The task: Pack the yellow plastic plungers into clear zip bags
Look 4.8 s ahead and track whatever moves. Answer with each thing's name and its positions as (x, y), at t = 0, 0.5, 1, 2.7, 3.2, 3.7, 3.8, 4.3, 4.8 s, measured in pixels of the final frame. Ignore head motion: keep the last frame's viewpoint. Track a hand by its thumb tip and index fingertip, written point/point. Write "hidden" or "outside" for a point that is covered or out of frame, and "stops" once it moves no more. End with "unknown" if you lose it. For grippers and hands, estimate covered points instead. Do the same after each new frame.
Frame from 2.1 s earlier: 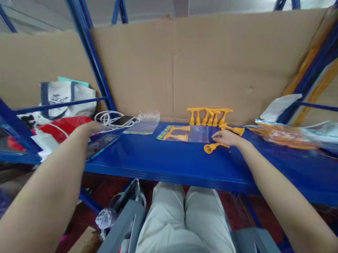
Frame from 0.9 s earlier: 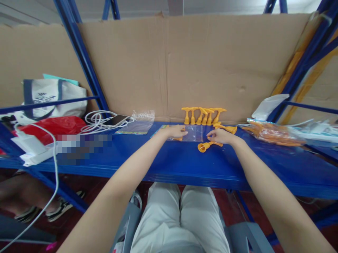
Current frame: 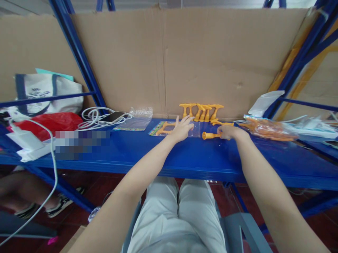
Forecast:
clear zip bag with colorful header: (177, 129) (177, 130) (185, 133) (188, 135) (188, 134) (187, 132) (187, 131) (185, 129) (184, 129)
yellow plastic plunger: (213, 136) (203, 128) (196, 126) (191, 128) (186, 128) (187, 129) (187, 129) (182, 126) (181, 126)
yellow plastic plunger: (224, 124) (224, 124) (224, 124) (224, 124) (224, 124) (224, 124) (224, 124) (223, 125) (215, 132)
left hand: (186, 129)/(193, 131) (190, 127)/(195, 130) (173, 120)/(174, 117) (176, 122)/(178, 126) unknown
right hand: (222, 136)/(217, 135) (211, 126)/(208, 125) (204, 127)/(207, 127) (201, 131)/(198, 129) (197, 130)/(193, 128) (195, 134)/(192, 127) (202, 129)/(197, 127) (224, 122)/(225, 124) (216, 132)/(211, 131)

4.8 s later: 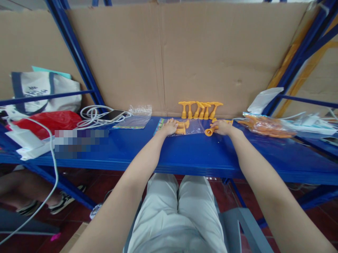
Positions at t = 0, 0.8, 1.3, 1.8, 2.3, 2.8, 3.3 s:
yellow plastic plunger: (214, 129) (203, 126) (198, 126) (195, 129) (193, 130) hidden hidden
left hand: (177, 123)/(176, 121) (175, 119)/(172, 117) (178, 119)/(176, 117) (185, 126)/(180, 118) (176, 117)/(174, 118) (175, 121)/(174, 118) (168, 121)/(169, 121)
right hand: (215, 130)/(210, 129) (208, 126)/(206, 128) (202, 127)/(199, 127) (196, 127)/(194, 127) (202, 127)/(208, 133) (196, 133)/(198, 135) (223, 123)/(228, 116)

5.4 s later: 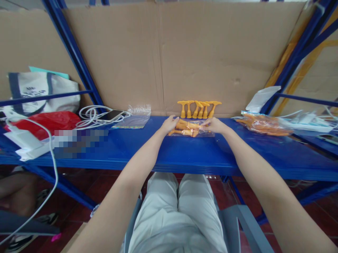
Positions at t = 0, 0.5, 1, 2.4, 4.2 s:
clear zip bag with colorful header: (188, 129) (188, 129) (189, 129) (187, 131) (187, 136)
yellow plastic plunger: (194, 126) (194, 127) (191, 127) (187, 128) hidden
right hand: (199, 129)/(198, 128) (200, 126)/(197, 124) (198, 126)/(198, 122) (192, 130)/(192, 126) (202, 118)/(205, 126)

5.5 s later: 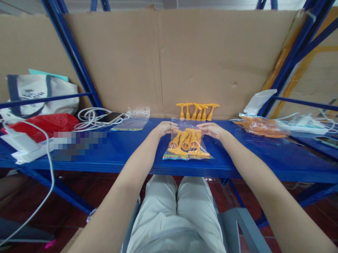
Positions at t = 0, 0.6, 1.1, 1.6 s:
right hand: (198, 130)/(197, 127) (203, 131)/(201, 131) (193, 131)/(202, 132) (195, 134)/(197, 132)

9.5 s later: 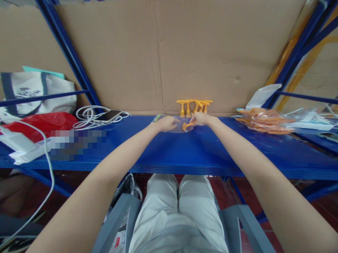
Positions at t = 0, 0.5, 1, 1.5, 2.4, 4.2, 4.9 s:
clear zip bag with colorful header: (173, 124) (169, 123) (169, 127) (169, 129) (176, 131) (182, 127) (182, 127)
yellow plastic plunger: (190, 125) (193, 123) hidden hidden (186, 129) (173, 130) (179, 130)
left hand: (176, 126)/(180, 126) (186, 128)/(188, 128) (191, 129)/(189, 130) (188, 127)/(191, 127) (165, 129)/(164, 127) (161, 121)/(161, 122) (175, 121)/(176, 123)
right hand: (194, 125)/(190, 124) (195, 126)/(192, 126) (194, 124)/(191, 124) (191, 127)/(188, 127) (191, 132)/(195, 129) (182, 131)/(180, 128) (183, 126)/(182, 126)

